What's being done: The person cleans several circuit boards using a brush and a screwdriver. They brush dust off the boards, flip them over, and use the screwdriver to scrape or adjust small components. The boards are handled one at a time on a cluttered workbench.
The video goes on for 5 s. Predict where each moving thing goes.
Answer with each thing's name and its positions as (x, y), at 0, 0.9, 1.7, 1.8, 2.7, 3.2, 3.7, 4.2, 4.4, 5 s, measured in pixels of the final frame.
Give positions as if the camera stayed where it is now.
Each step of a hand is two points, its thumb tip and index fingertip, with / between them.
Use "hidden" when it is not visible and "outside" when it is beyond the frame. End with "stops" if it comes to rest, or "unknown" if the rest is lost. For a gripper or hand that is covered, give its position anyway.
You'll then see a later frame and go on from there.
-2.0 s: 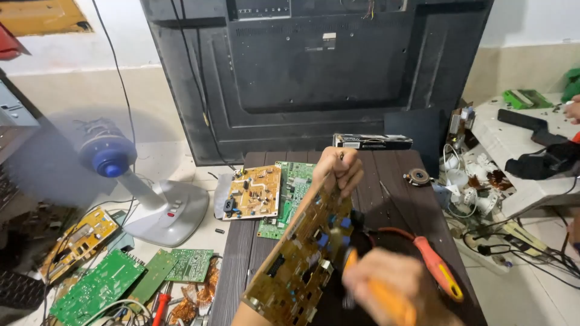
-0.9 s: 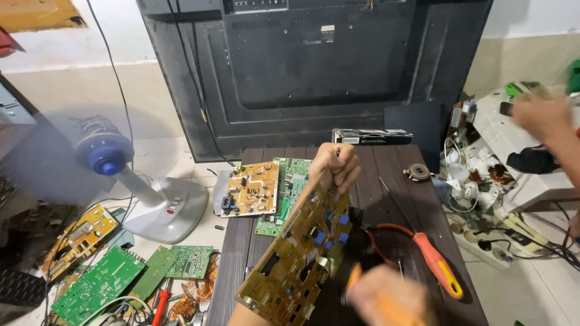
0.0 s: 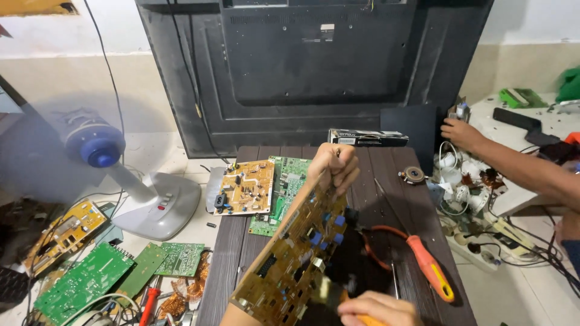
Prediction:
orange-handled paintbrush: (349, 305) (383, 228) (380, 247) (381, 249) (388, 245) (384, 242) (389, 244) (396, 242) (385, 251) (389, 246)
left hand: (347, 164)/(332, 173) (340, 162)/(325, 169) stops
right hand: (352, 303)/(349, 306) (374, 219)/(374, 237) (365, 245)/(368, 257) (377, 246)/(373, 263) (379, 239)/(375, 252) (373, 238)/(379, 257) (385, 238)/(374, 246) (393, 235)/(382, 243) (378, 245)/(374, 262) (379, 242)/(381, 256)

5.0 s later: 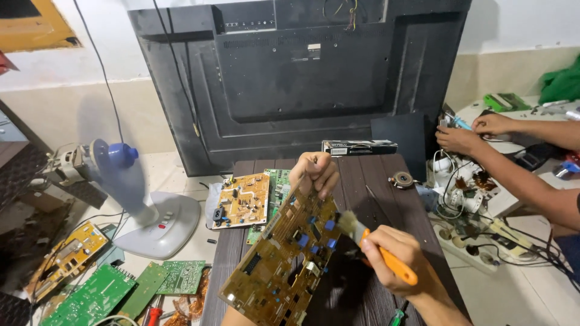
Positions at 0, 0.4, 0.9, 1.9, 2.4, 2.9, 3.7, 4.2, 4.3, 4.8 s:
large yellow circuit board: (282, 254) (280, 255) (283, 254) (282, 253) (285, 254) (290, 253) (324, 268) (357, 255) (358, 244) (299, 245)
orange-handled paintbrush: (376, 246) (376, 248) (382, 240) (383, 232) (384, 233) (363, 265) (360, 292) stops
left hand: (323, 168)/(312, 178) (322, 169)/(312, 179) (323, 170)/(312, 179) (324, 170)/(313, 177) (328, 172)/(315, 179) (332, 162)/(323, 180) (366, 167)/(371, 193) (359, 143)/(366, 177) (358, 133)/(361, 168) (303, 117)/(319, 159)
right hand: (366, 242)/(369, 255) (367, 242)/(368, 255) (377, 233)/(370, 243) (379, 223)/(373, 239) (380, 226)/(373, 239) (346, 272)/(351, 257) outside/(392, 317) outside/(394, 309) (396, 325)/(395, 314) (427, 285)/(430, 272)

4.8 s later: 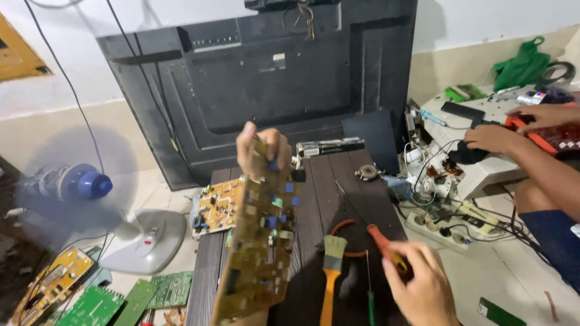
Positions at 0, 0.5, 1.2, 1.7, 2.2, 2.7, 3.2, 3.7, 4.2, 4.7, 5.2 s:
large yellow circuit board: (257, 235) (222, 239) (234, 232) (238, 232) (238, 232) (237, 228) (236, 229) (238, 228) (238, 229) (326, 228) (394, 218)
left hand: (249, 123)/(270, 158) (165, 128)/(207, 162) (184, 125)/(215, 164) (192, 124)/(223, 163) (192, 123)/(222, 161) (193, 123)/(222, 163) (194, 120)/(222, 159) (196, 125)/(227, 163) (197, 122)/(227, 160) (214, 137)/(258, 158) (298, 217)/(264, 189)
right hand: (385, 262)/(388, 251) (363, 232)/(364, 224) (365, 170)/(366, 169) (374, 167)/(376, 164) (370, 166)/(370, 163) (373, 164)/(371, 162) (373, 171)/(373, 169) (375, 161)/(375, 158) (388, 170)/(387, 165) (366, 209)/(359, 208) (430, 210)/(432, 206)

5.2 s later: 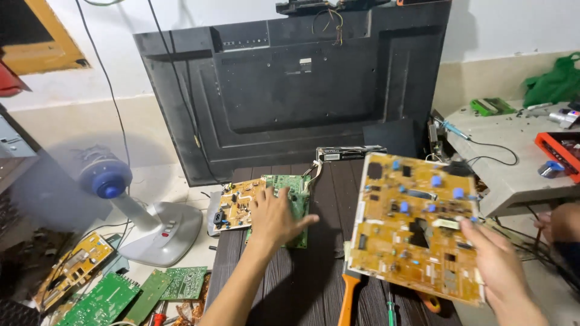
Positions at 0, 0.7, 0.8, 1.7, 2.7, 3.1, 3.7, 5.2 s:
large yellow circuit board: (417, 226) (357, 209) (356, 210) (361, 210) (355, 218) stops
orange-handled paintbrush: (351, 283) (351, 283) (351, 283) (344, 288) (311, 277) (313, 270) (304, 269) (352, 287)
red and yellow screwdriver: (409, 269) (409, 269) (409, 269) (432, 312) hidden hidden hidden (424, 298)
red-handled cutting pliers: (374, 255) (374, 255) (374, 255) (374, 255) (363, 283) (359, 293) (397, 263) hidden
left hand: (320, 218)/(287, 187) (352, 269)/(354, 219) (353, 262)/(353, 220) (361, 258)/(372, 246) (311, 293)/(309, 270) (305, 307)/(316, 261) (299, 290)/(301, 259) (307, 221)/(281, 195)
right hand: (461, 220)/(462, 216) (376, 192)/(385, 197) (379, 198)/(389, 194) (418, 319)/(434, 292) (381, 315)/(385, 317) (357, 313)/(350, 275) (391, 260)/(379, 250) (405, 284)/(414, 266)

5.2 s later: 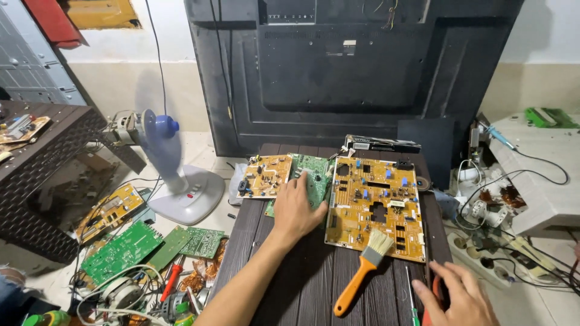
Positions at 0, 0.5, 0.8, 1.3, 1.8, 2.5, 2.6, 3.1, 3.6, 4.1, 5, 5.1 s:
orange-handled paintbrush: (363, 270) (363, 270) (363, 270) (363, 270) (363, 270) (363, 270) (363, 270) (363, 270) (358, 269) (359, 271) (364, 251) (348, 261)
red and yellow screwdriver: (433, 294) (425, 297) (422, 301) (434, 300) (449, 312) (441, 311) (438, 306) (413, 290) (371, 257) stops
small circuit board with white cable: (314, 186) (311, 187) (311, 186) (306, 176) (246, 159) (329, 199) (331, 199) (328, 204) (338, 213) stops
left hand: (326, 200)/(304, 172) (317, 200)/(307, 174) (317, 202)/(309, 177) (313, 188)/(302, 162) (254, 164)/(233, 146) (322, 177)/(334, 171) (323, 180)/(331, 167) (311, 182)/(329, 168) (337, 219)/(337, 175) (330, 221)/(332, 174) (315, 188)/(340, 182) (313, 188)/(341, 183)
right hand: (416, 277)/(428, 262) (426, 284)/(428, 268) (427, 285)/(421, 274) (430, 292)/(425, 274) (429, 297)/(423, 278) (429, 292)/(433, 280) (427, 296)/(429, 285) (411, 304)/(432, 270) (362, 280)/(346, 255) (366, 283)/(351, 277) (353, 259)/(357, 244) (349, 268)/(341, 265)

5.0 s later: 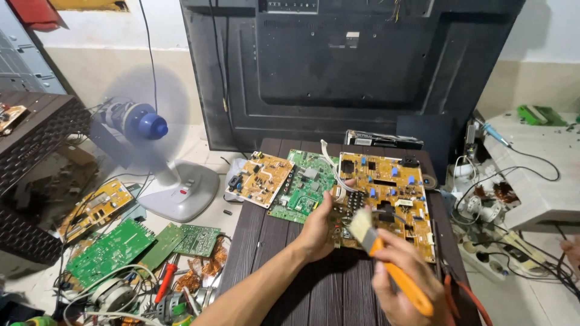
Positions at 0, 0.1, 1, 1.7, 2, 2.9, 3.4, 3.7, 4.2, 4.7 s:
orange-handled paintbrush: (388, 258) (368, 268) (359, 273) (363, 270) (362, 261) (362, 266) (394, 234) (389, 241) (364, 264) (368, 254)
left hand: (328, 189)/(354, 183) (326, 188)/(355, 183) (335, 196)/(361, 187) (330, 194)/(359, 188) (331, 194)/(361, 188) (338, 198)/(359, 187) (339, 199)/(359, 192) (339, 198)/(362, 193) (338, 197)/(362, 191) (321, 198)/(362, 188)
right hand: (378, 267)/(380, 250) (369, 275)/(361, 272) (349, 278)/(343, 277) (358, 281)/(350, 277) (364, 268)/(354, 265) (359, 277)/(351, 277) (384, 236)/(378, 229) (382, 243)/(370, 240) (363, 270)/(351, 268) (362, 263)/(356, 264)

